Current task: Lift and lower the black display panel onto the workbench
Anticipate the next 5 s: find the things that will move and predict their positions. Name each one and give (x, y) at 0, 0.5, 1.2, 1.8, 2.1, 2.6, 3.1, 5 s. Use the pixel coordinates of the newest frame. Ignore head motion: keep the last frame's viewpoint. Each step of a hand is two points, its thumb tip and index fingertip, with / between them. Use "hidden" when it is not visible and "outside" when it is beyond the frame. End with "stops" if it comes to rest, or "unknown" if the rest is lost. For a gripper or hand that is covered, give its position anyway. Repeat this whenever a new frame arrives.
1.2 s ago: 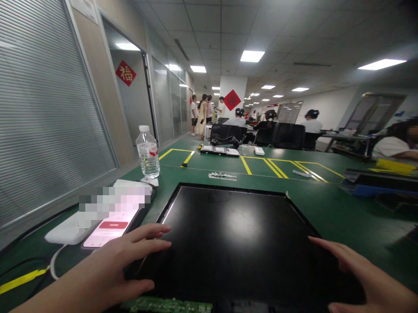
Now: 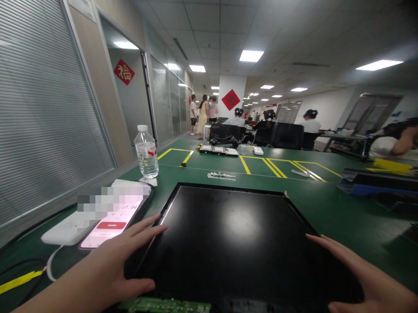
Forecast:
left hand: (147, 271)/(166, 225) (150, 272)/(170, 236) (151, 274)/(170, 244) (152, 275)/(161, 266) (156, 263)/(163, 241) (148, 245)/(157, 234) (142, 245)/(162, 232) (160, 269)/(166, 264)
right hand: (332, 297)/(316, 239) (329, 292)/(315, 239) (327, 291)/(313, 239) (328, 292)/(312, 242) (329, 290)/(314, 241) (325, 257)/(316, 243) (328, 257)/(318, 245) unknown

